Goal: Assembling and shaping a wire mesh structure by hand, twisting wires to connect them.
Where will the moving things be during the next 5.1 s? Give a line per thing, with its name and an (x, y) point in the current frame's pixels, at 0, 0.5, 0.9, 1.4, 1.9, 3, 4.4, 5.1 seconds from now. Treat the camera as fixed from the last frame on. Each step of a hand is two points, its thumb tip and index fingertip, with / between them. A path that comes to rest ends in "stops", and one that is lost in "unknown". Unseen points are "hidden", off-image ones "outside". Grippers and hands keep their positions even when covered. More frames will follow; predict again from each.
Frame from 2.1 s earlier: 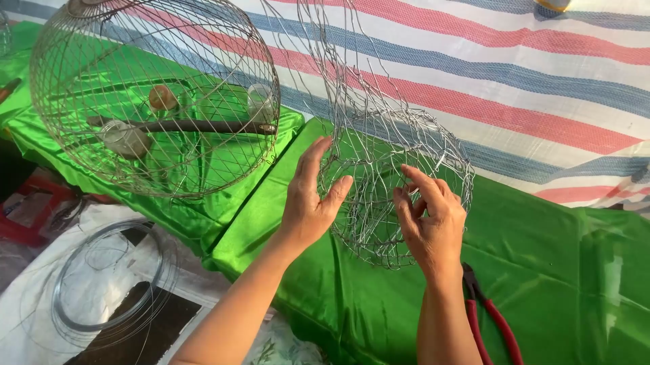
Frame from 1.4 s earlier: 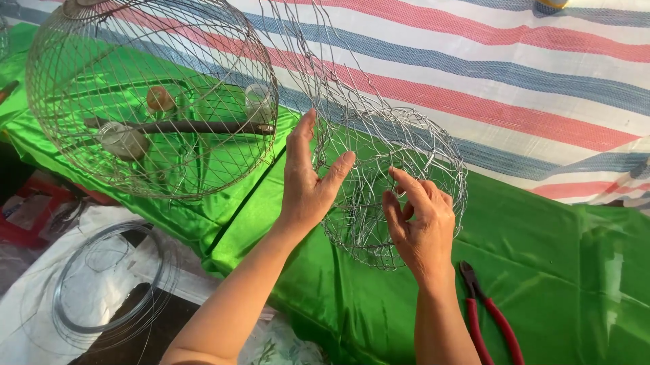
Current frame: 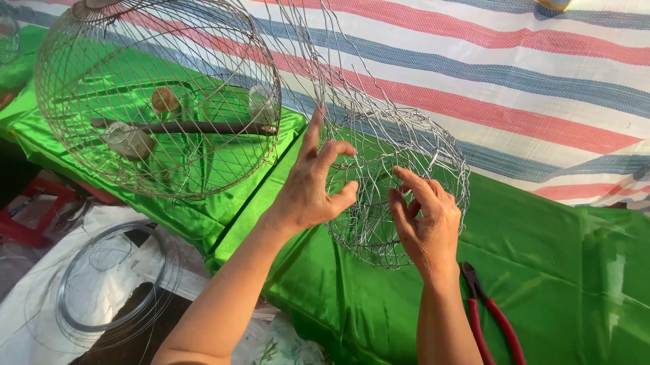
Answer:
left hand: (352, 184)/(353, 155) (343, 179)/(354, 142) (343, 173)/(354, 147) (338, 171)/(351, 145) (349, 176)/(339, 133) unknown
right hand: (395, 192)/(396, 171) (391, 193)/(394, 172) (391, 192)/(393, 172) (394, 191)/(393, 172) (390, 194)/(390, 172) (380, 199)/(389, 175) (377, 196)/(385, 177) (375, 198)/(380, 181)

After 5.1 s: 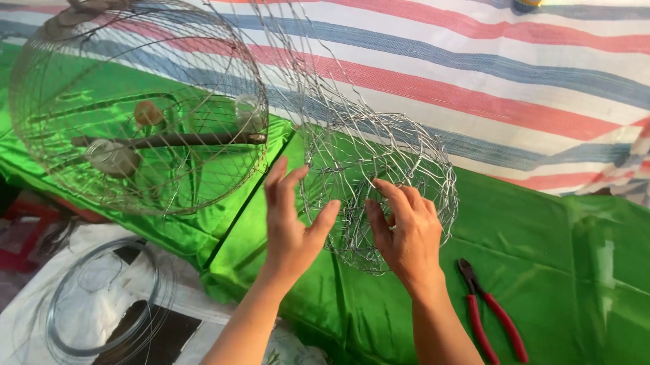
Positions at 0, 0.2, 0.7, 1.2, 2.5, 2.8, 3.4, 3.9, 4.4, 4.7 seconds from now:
small unfinished silver wire mesh cage: (379, 188) (379, 190) (376, 189) (373, 190) (365, 194) (366, 201) (367, 198) (363, 171) (364, 179) (360, 179)
left hand: (335, 203)/(305, 170) (345, 194)/(310, 161) (340, 195)/(310, 160) (346, 190)/(312, 165) (312, 172)/(302, 168) (331, 180)/(302, 155) (309, 212)/(293, 192) (316, 181)/(295, 148) (315, 205)/(302, 171) (315, 203)/(309, 175)
right hand: (371, 200)/(376, 182) (372, 200)/(375, 184) (368, 201)/(372, 185) (360, 205)/(365, 187) (359, 232)/(366, 212) (396, 195)/(424, 154) (402, 195)/(427, 180) (396, 179)/(417, 177) (412, 199)/(431, 183) (412, 185)/(412, 178)

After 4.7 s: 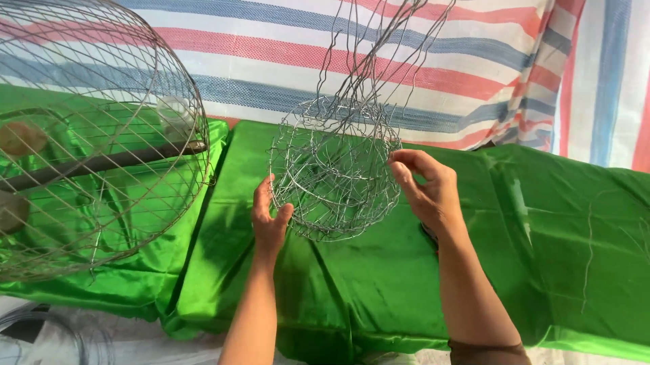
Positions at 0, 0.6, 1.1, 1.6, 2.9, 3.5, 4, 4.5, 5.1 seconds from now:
small unfinished silver wire mesh cage: (335, 169) (335, 171) (337, 171) (338, 172) (344, 177) (346, 179) (347, 181) (359, 199) (356, 200)
left hand: (290, 204)/(271, 177) (292, 202)/(273, 176) (294, 203)/(275, 176) (292, 203)/(275, 177) (292, 204)/(276, 177) (290, 205)/(275, 177) (281, 200)/(266, 179) (391, 228)/(382, 201) (374, 211)/(374, 206)
right hand: (394, 165)/(392, 159) (394, 165)/(393, 161) (414, 147)/(406, 152) (420, 136)/(407, 128) (453, 114)/(434, 113) (454, 110)/(438, 125) (446, 121)/(431, 136) (434, 136)/(416, 154) (400, 157)/(389, 154)

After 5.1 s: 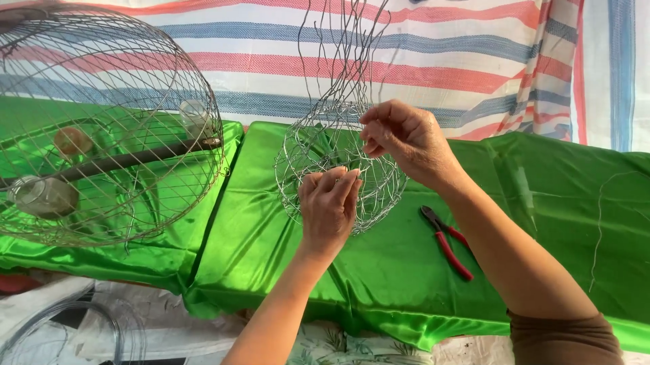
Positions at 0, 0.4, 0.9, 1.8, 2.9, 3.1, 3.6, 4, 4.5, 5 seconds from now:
left hand: (359, 180)/(359, 176) (364, 183)/(360, 178) (363, 179)/(360, 177) (362, 181)/(359, 187) (367, 178)/(354, 163) (365, 177)/(350, 171) (364, 180)/(347, 171) (366, 179)/(347, 172) (368, 180)/(352, 174) (365, 179)/(351, 180)
right hand: (371, 124)/(364, 124) (364, 152)/(356, 138) (388, 144)/(369, 142) (403, 135)/(407, 134) (400, 99)/(421, 68) (492, 67)/(508, 51) (364, 162)/(363, 149) (365, 157)/(364, 162) (386, 157)/(379, 136) (404, 117)/(384, 127)

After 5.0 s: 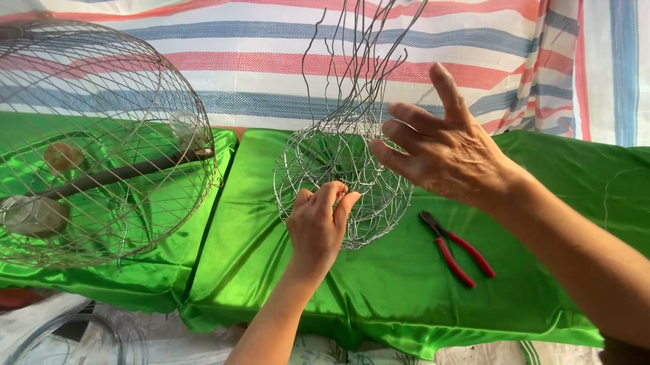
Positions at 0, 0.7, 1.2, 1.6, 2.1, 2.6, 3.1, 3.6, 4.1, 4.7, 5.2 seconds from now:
right hand: (395, 131)/(375, 143) (372, 154)/(378, 155) (416, 151)/(430, 134) (502, 84)/(475, 66) (415, 103)/(405, 123) (415, 101)/(393, 102) (382, 115)/(369, 112) (376, 134)/(372, 136) (377, 146)/(366, 132) (358, 184)/(356, 169) (357, 182)/(356, 178)

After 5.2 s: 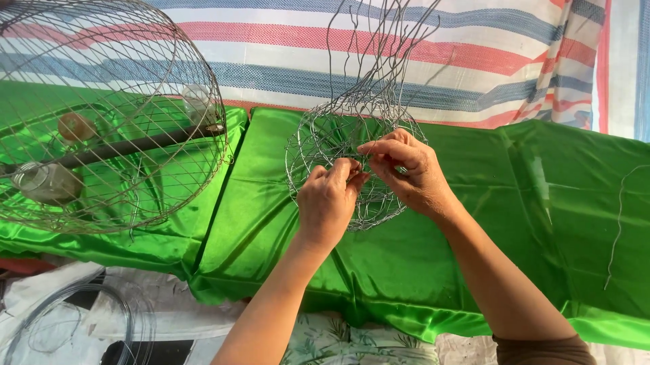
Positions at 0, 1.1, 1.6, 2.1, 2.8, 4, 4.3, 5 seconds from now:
left hand: (366, 176)/(355, 171) (360, 177)/(352, 184) (356, 171)/(349, 168) (343, 189)/(300, 153) (339, 190)/(302, 157) (350, 174)/(312, 153) (350, 178)/(309, 151) (317, 192)/(289, 171)
right hand: (370, 159)/(369, 155) (361, 158)/(358, 155) (373, 154)/(374, 142) (401, 155)/(413, 138) (382, 173)/(393, 157) (376, 189)/(379, 162) (375, 191)/(378, 162) (408, 177)/(420, 154)

